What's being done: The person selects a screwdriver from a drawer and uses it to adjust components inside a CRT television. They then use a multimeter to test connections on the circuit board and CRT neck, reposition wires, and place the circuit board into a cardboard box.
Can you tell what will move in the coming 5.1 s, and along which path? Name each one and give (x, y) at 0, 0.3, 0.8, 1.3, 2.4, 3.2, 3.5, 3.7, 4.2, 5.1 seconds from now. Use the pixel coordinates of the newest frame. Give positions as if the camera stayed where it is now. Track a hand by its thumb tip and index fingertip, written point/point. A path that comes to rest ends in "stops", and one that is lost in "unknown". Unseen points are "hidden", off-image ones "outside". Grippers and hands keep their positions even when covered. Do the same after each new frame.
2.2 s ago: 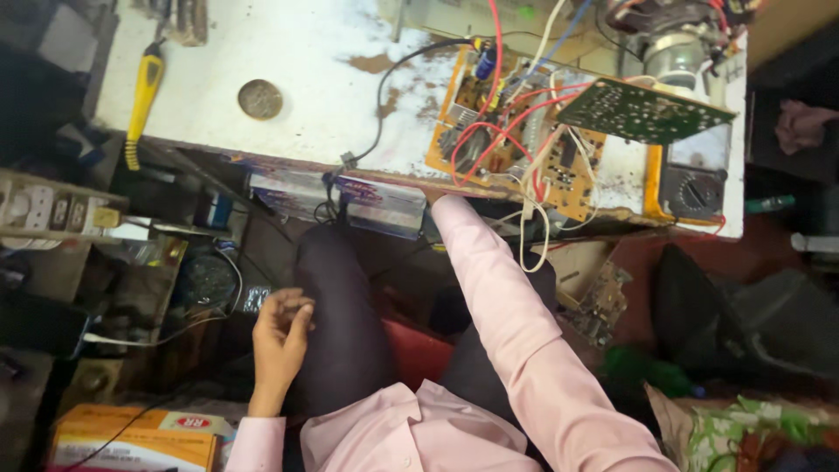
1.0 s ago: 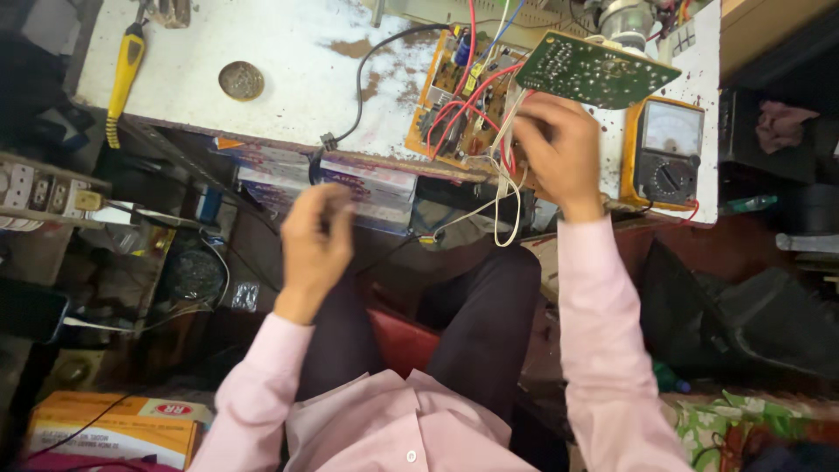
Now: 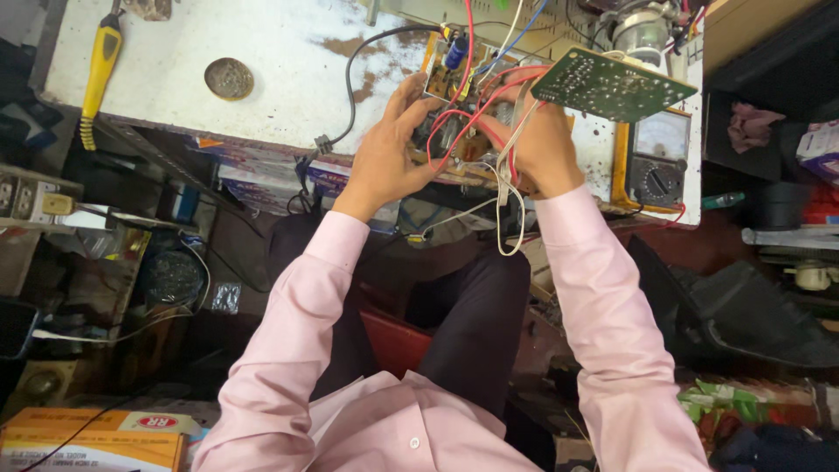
yellow soldering iron: (106, 49) (106, 49) (106, 49) (106, 49) (106, 49) (106, 49) (106, 49) (106, 49) (109, 50) (793, 238)
large brown main circuit board: (494, 111) (492, 111) (493, 110) (493, 106) (491, 111) (492, 108) (489, 110) (475, 112) (490, 138) (490, 138)
thin blue and red wire pair: (518, 35) (542, 43) (521, 38) (527, 38) (525, 44) (535, 31) outside outside outside hidden
left hand: (443, 159)/(439, 102) (444, 161)/(441, 103) (444, 162)/(440, 104) (445, 160)/(441, 104) (448, 160)/(441, 105) (445, 160)/(441, 106) (439, 166)/(435, 104) (437, 169)/(432, 99) (128, 92)/(100, 85) (600, 185)/(578, 188)
right hand: (476, 120)/(501, 91) (478, 115)/(483, 111) (482, 117)/(492, 99) (472, 129)/(490, 109) (469, 142)/(473, 131) (469, 149)/(471, 137) (465, 145)/(463, 132) (496, 130)/(495, 115) (596, 220)/(597, 212) (779, 257)/(788, 226)

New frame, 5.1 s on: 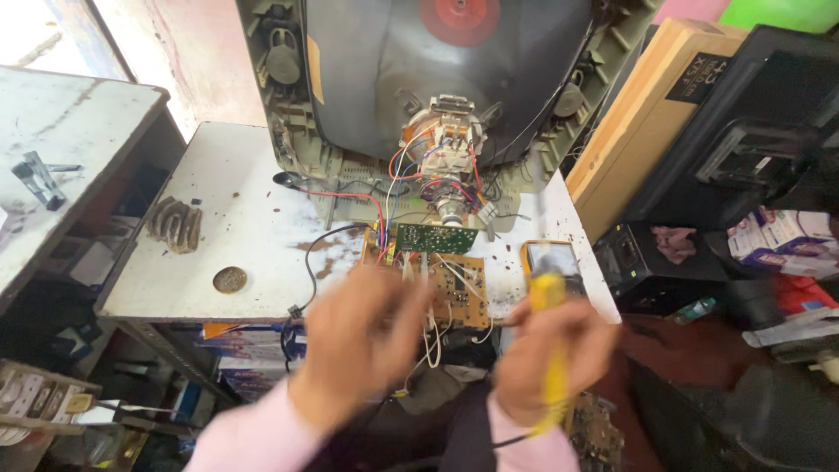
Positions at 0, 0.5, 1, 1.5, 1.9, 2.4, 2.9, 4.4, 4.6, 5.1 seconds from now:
yellow soldering iron: (548, 295) (559, 157) (547, 150) (548, 150) (548, 149) (546, 150) (587, 162) (538, 208) (538, 208) (529, 212)
left hand: (424, 287)/(411, 290) (431, 125)/(426, 129) (432, 124)/(426, 130) (432, 125)/(426, 129) (432, 125)/(425, 131) (433, 126)/(426, 130) (432, 109)/(426, 109) (469, 112)/(470, 111) stops
right hand: (548, 308)/(557, 291) (565, 145)/(550, 153) (552, 136)/(538, 146) (550, 140)/(540, 150) (552, 140)/(538, 145) (549, 141)/(537, 147) (598, 153)/(584, 159) (541, 205)/(534, 192) (542, 204)/(533, 193) (531, 211)/(527, 197)

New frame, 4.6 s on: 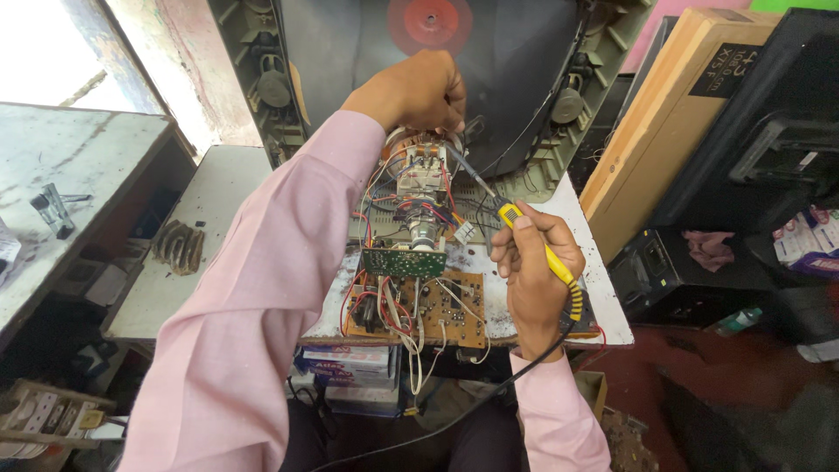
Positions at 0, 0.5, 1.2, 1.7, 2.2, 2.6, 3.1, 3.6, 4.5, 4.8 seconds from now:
yellow soldering iron: (522, 226) (513, 230) (529, 222) (527, 225) (625, 271) (556, 257) (524, 247) (516, 251) (496, 259) (504, 261)
left hand: (453, 127)/(453, 124) (452, 127)/(456, 126) (459, 131)/(459, 129) (461, 134)/(465, 128) (506, 157)/(515, 145) (454, 187)/(417, 181) (440, 177)/(432, 185) stops
right hand: (526, 221)/(517, 209) (516, 229)/(512, 214) (539, 219)/(525, 207) (535, 221)/(522, 211) (633, 274)/(621, 261) (569, 255)/(563, 240) (528, 240)/(523, 226) (514, 246)/(513, 230) (489, 259)/(495, 240) (501, 260)/(503, 243)

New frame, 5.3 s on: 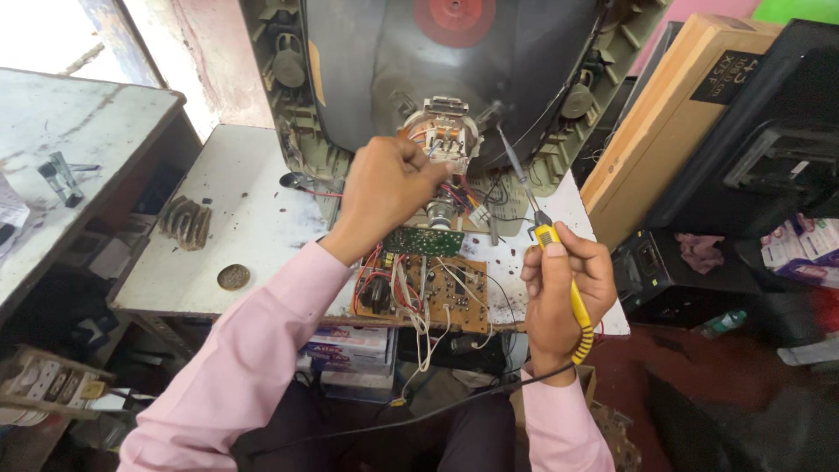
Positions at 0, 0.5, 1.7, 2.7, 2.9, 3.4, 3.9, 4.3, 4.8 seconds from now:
yellow soldering iron: (551, 245) (504, 233) (484, 243) (503, 246) (515, 262) (221, 291) (149, 267) stops
left hand: (443, 167)/(423, 174) (432, 159)/(418, 159) (430, 153)/(417, 157) (424, 153)/(411, 155) (321, 176)/(309, 171) (223, 318)/(242, 307) (152, 274)/(142, 275) (160, 290)/(153, 291) (199, 279)/(181, 266)
right hand: (553, 247)/(555, 232) (505, 227)/(505, 215) (477, 244)/(481, 219) (501, 248)/(509, 228) (514, 273)/(527, 249) (214, 324)/(219, 263) (379, 312)/(377, 306) (501, 235)/(513, 207) (491, 218)/(501, 209)

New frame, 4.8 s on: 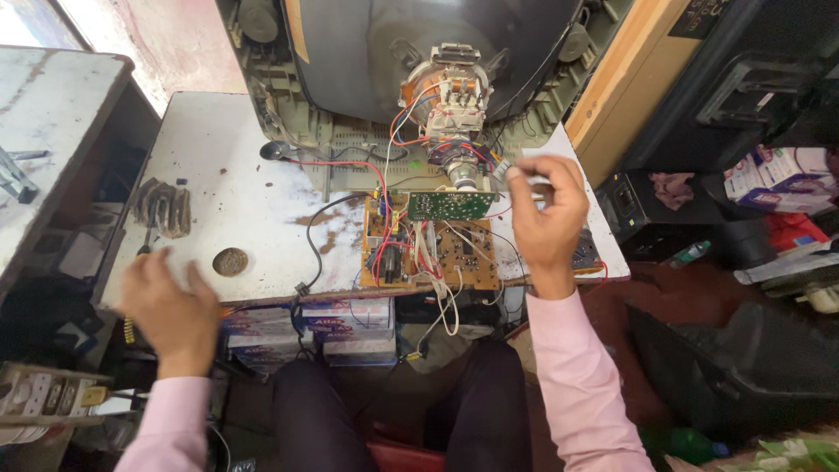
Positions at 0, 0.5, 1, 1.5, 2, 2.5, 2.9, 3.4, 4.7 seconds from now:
left hand: (193, 268)/(171, 256) (455, 241)/(455, 190) (452, 229)/(447, 176) (384, 170)/(407, 173) (452, 155)/(457, 131) (471, 159)/(471, 146) stops
right hand: (509, 174)/(517, 164) (488, 172)/(500, 196) (528, 156)/(520, 168) (394, 208)/(478, 173) (402, 201)/(457, 179) stops

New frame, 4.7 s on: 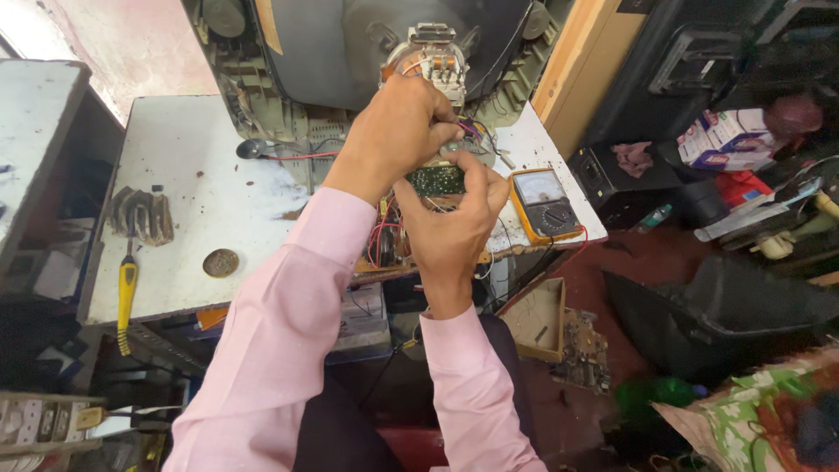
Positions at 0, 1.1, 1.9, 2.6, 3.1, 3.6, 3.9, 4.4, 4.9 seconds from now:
small green CRT neck circuit board: (437, 180) (440, 184) (538, 341) (453, 329) (406, 323) stops
large brown main circuit board: (421, 235) (421, 235) (421, 235) (418, 223) (419, 217) (420, 220) (420, 220) (420, 220) (429, 222)
thin blue and red wire pair: hidden hidden (466, 192) (466, 192) (408, 204) (433, 215) (449, 206) (488, 186) (489, 196)
left hand: (456, 131)/(451, 122) (457, 133)/(451, 125) (364, 190)/(367, 171) (368, 255)/(363, 252) (388, 231)/(383, 226) (422, 220)/(418, 218) (456, 236)/(457, 232) (482, 178)/(484, 167) (475, 253)/(455, 181)
right hand: (399, 181)/(449, 153) (405, 188)/(454, 161) (531, 364)/(551, 332) (495, 273)/(498, 267) (414, 209)/(409, 198) (446, 226)/(439, 215) (469, 232)/(459, 216) (478, 212)/(473, 204) (494, 200)/(492, 197)

